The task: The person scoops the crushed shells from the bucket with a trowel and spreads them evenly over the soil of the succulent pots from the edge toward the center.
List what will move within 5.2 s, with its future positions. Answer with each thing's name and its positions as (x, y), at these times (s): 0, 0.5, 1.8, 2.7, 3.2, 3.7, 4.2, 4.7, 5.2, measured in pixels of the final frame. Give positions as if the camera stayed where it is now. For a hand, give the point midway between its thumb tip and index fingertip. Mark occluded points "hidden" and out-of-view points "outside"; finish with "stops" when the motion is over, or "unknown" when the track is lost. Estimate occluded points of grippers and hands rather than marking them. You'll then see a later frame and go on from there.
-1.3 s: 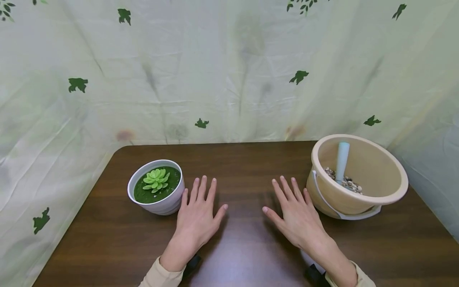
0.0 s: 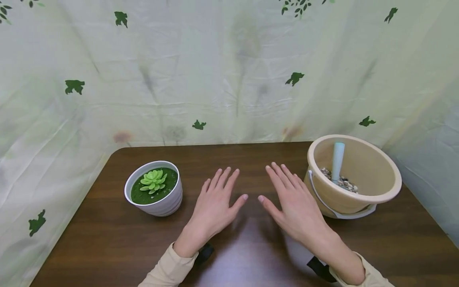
light blue trowel: (337, 164) (337, 164) (337, 164) (337, 164) (342, 166) (349, 161) (352, 151) (347, 158) (344, 162)
left hand: (236, 182) (251, 181) (292, 168) (312, 162) stops
right hand: (256, 182) (276, 171) (335, 146) (331, 146) (336, 148) (344, 142) (357, 134) (350, 143) (344, 144)

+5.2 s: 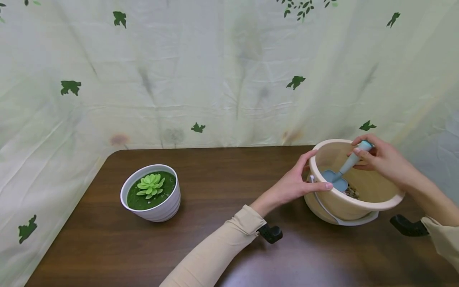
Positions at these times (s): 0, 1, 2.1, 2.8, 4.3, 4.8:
light blue trowel: (346, 167) (344, 168) (348, 170) (356, 169) (373, 160) (374, 159)
scoop of crushed shells: hidden hidden hidden (332, 181) (341, 164) (341, 160)
right hand: (346, 148) (341, 152) (346, 152) (365, 147) (400, 146) (402, 147)

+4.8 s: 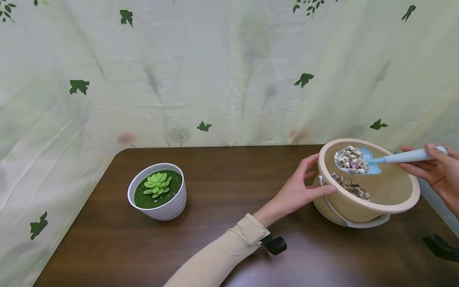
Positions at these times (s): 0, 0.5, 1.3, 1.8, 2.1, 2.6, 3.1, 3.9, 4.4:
light blue trowel: (387, 159) (393, 164) (386, 161) (366, 156) (354, 155) (328, 154) (302, 158) (271, 170) (260, 174)
scoop of crushed shells: (351, 160) (355, 163) (347, 157) (329, 152) (317, 153) (294, 153) (269, 159) (240, 175) (231, 179)
left hand: (320, 170) (307, 178) (277, 193) (246, 199) (229, 202) (203, 214) (170, 228) (127, 217) (128, 198)
right hand: (417, 147) (425, 150) (424, 151) (404, 148) (390, 146) (363, 145) (332, 147) (298, 155) (284, 157)

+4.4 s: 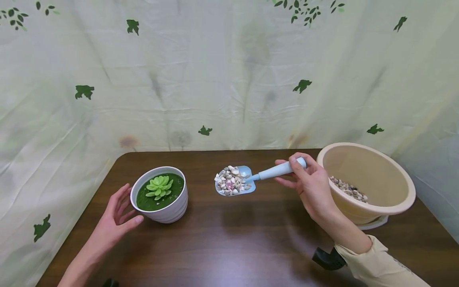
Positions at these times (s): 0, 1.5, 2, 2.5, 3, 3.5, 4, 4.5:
light blue trowel: (260, 176) (227, 169) (218, 168) (216, 167) (215, 166) stops
scoop of crushed shells: (232, 181) (201, 173) (193, 173) (191, 172) stops
left hand: (130, 200) (143, 189) stops
right hand: (283, 159) (247, 155) (237, 154) (232, 153) (229, 152) (226, 150) stops

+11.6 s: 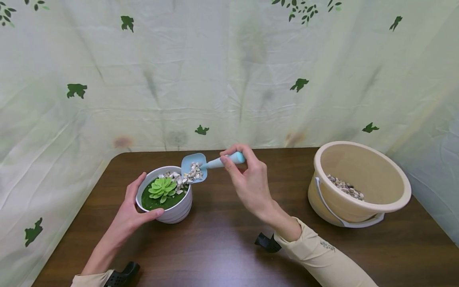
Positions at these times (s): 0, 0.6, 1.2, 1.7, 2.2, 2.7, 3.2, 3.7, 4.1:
right hand: (217, 157) (216, 157) (214, 158) (214, 158) (214, 159) (214, 161) (214, 162) (212, 162) (209, 164)

